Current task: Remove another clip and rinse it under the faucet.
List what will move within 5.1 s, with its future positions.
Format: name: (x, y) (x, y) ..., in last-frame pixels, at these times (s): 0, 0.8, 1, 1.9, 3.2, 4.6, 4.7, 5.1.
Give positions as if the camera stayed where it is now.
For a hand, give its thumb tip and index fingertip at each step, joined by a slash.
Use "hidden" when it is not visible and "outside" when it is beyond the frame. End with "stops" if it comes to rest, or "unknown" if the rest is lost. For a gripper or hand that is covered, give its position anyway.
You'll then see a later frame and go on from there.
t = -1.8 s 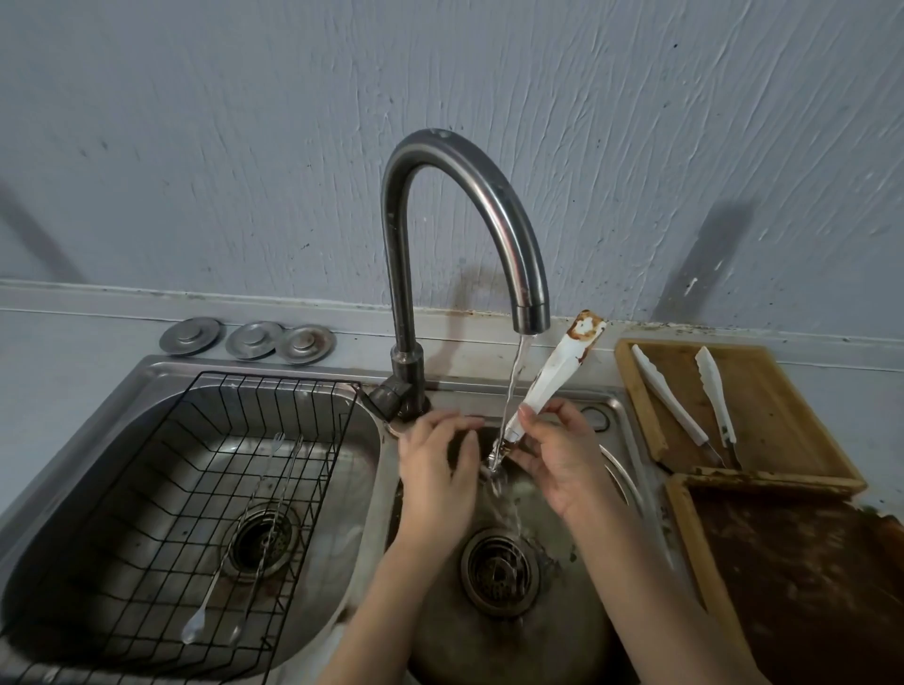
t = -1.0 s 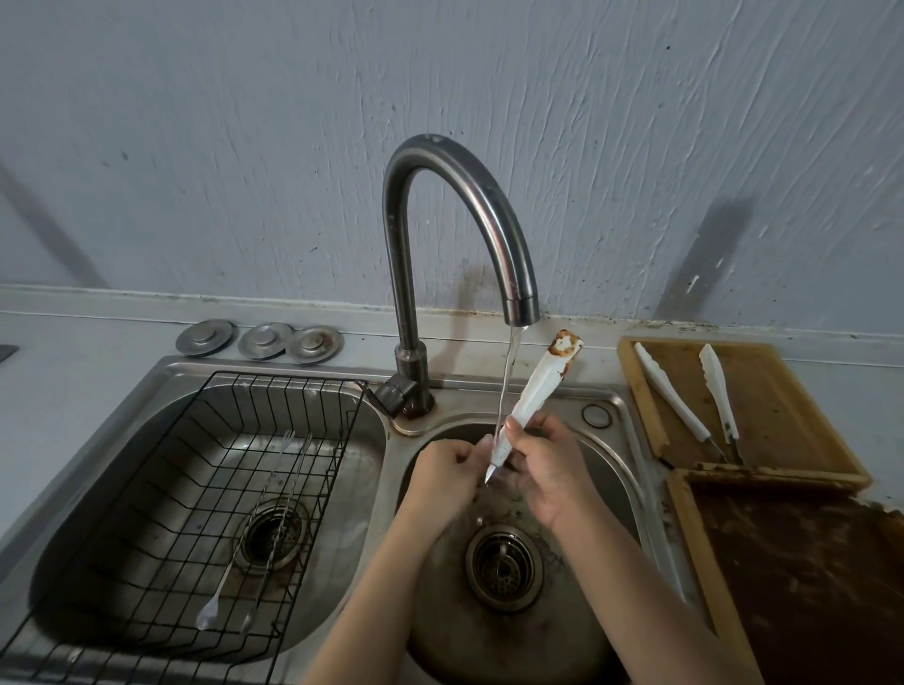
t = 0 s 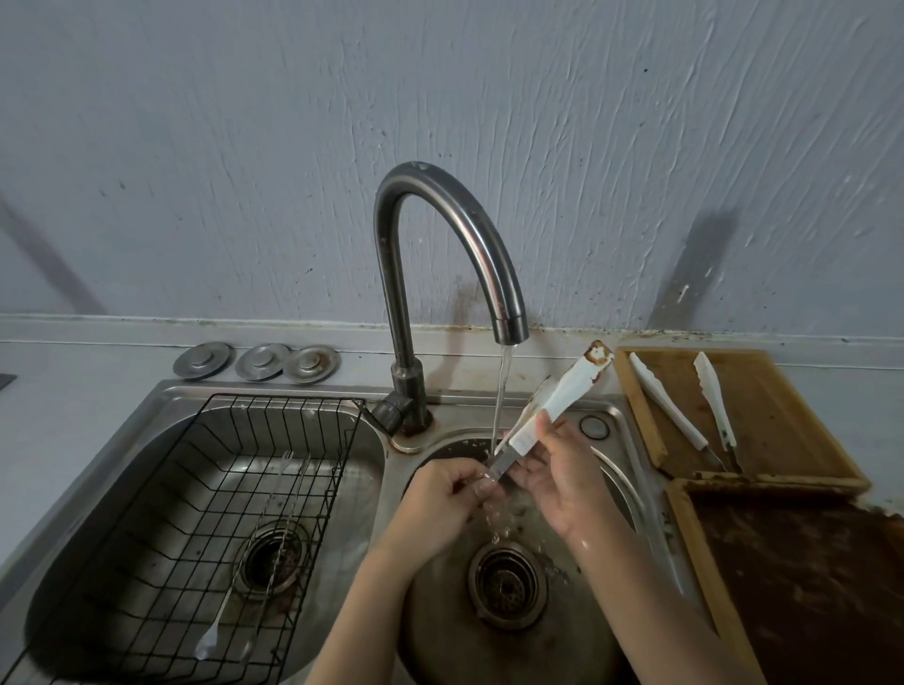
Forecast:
white plastic tongs: (549, 408) (512, 462) (522, 479) (544, 495) (555, 487) (577, 466) (578, 471) (565, 468)
left hand: (490, 480)/(503, 497) (497, 470)/(506, 471) (474, 467)/(504, 483) (463, 471)/(504, 520) (480, 463)/(515, 500) (492, 474)/(503, 473) (495, 479)/(497, 467) (476, 452)/(493, 445)
right hand: (531, 414)/(522, 417) (516, 477)/(523, 496) (526, 496)/(537, 517) (560, 527)/(583, 535) (590, 504)/(627, 534) (606, 462)/(609, 459) (605, 464)/(603, 459) (588, 456)/(588, 486)

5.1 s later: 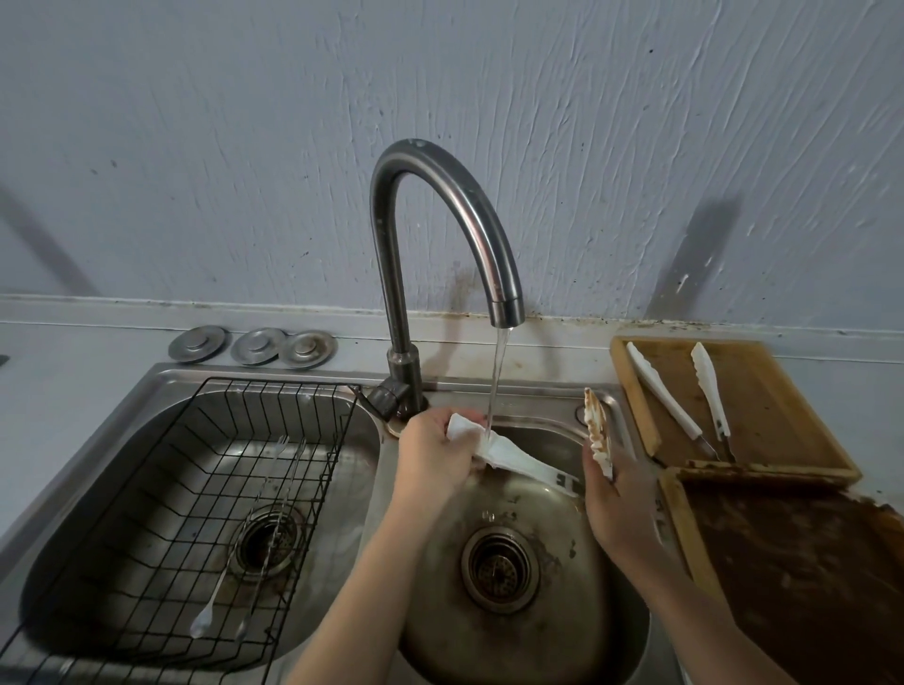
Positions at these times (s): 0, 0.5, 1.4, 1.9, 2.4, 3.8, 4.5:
white plastic tongs: (559, 455) (568, 465) (550, 457) (534, 430) (491, 452) (514, 510) (532, 520)
left hand: (471, 438)/(488, 430) (481, 480)/(499, 468) (484, 449)/(497, 435) (480, 428)/(482, 403) (492, 453)/(510, 472) (493, 477)/(507, 501) (450, 451)/(530, 517)
right hand: (582, 443)/(581, 472) (602, 455)/(591, 453) (580, 459)/(572, 455) (534, 434)/(544, 444) (486, 430)/(501, 476) (543, 516)/(540, 530) (568, 527)/(567, 535)

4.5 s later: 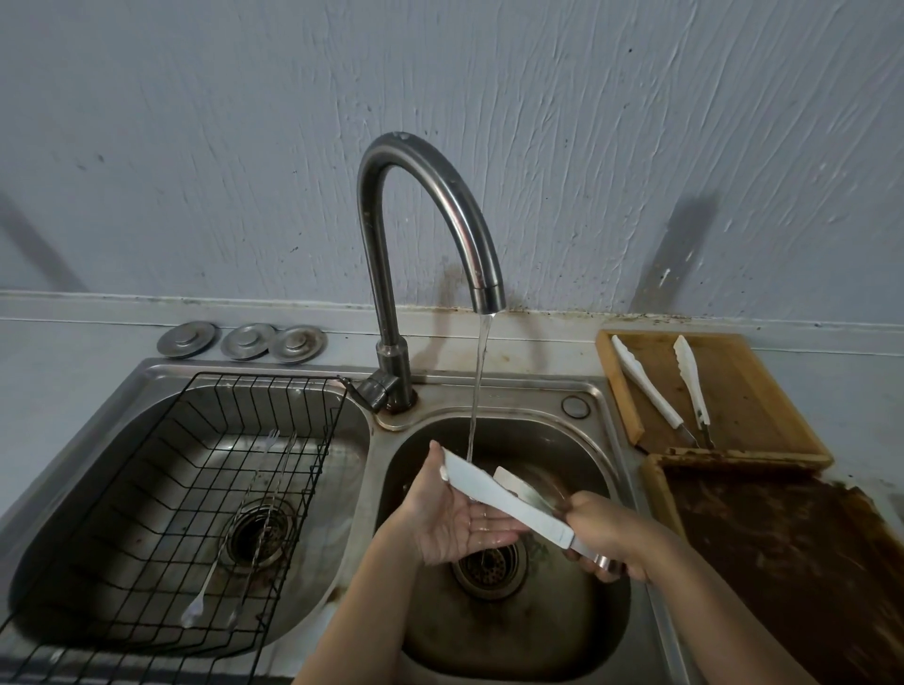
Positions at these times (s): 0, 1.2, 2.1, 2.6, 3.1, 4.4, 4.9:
white plastic tongs: (518, 506) (562, 460) (548, 443) (498, 446) (495, 446) (466, 441) (453, 441)
left hand: (438, 440)/(516, 503) (453, 441)/(483, 462) (478, 429)/(468, 391) (492, 413)/(486, 410) (490, 405)/(500, 423) (463, 451)/(483, 453) (404, 424)/(425, 413)
right hand: (553, 512)/(552, 520) (577, 449)/(581, 454) (567, 448)/(553, 444) (488, 498)/(498, 494) (499, 497)/(505, 494) (444, 361)/(437, 357) (462, 466)/(478, 412)

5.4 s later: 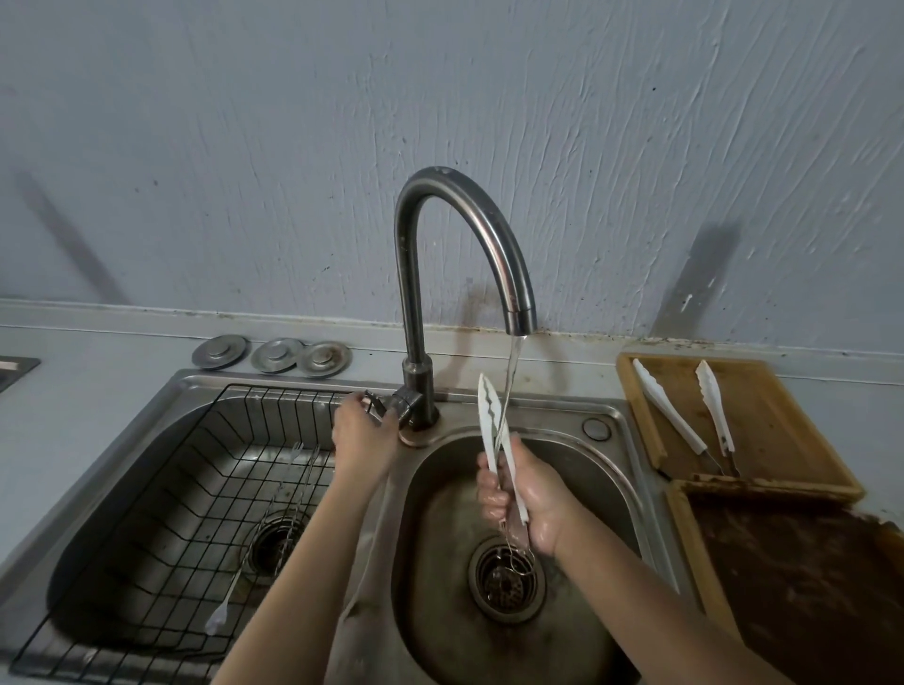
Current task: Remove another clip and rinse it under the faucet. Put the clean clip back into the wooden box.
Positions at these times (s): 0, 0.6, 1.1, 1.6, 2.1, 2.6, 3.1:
white plastic tongs: (500, 455) (538, 452) (522, 452) (515, 451) (619, 430) (738, 393) (717, 404)
left hand: (392, 409)/(362, 404) (388, 408)/(371, 392) (388, 409)/(372, 393) (389, 413)/(368, 391) (484, 436)/(440, 437) (631, 455)/(660, 411) (628, 457)/(665, 420)
right hand: (504, 425)/(482, 463) (547, 414)/(515, 465) (515, 453)/(540, 465) (512, 461)/(520, 469) (604, 438)/(630, 427) (725, 406)/(774, 379) (700, 415)/(739, 393)

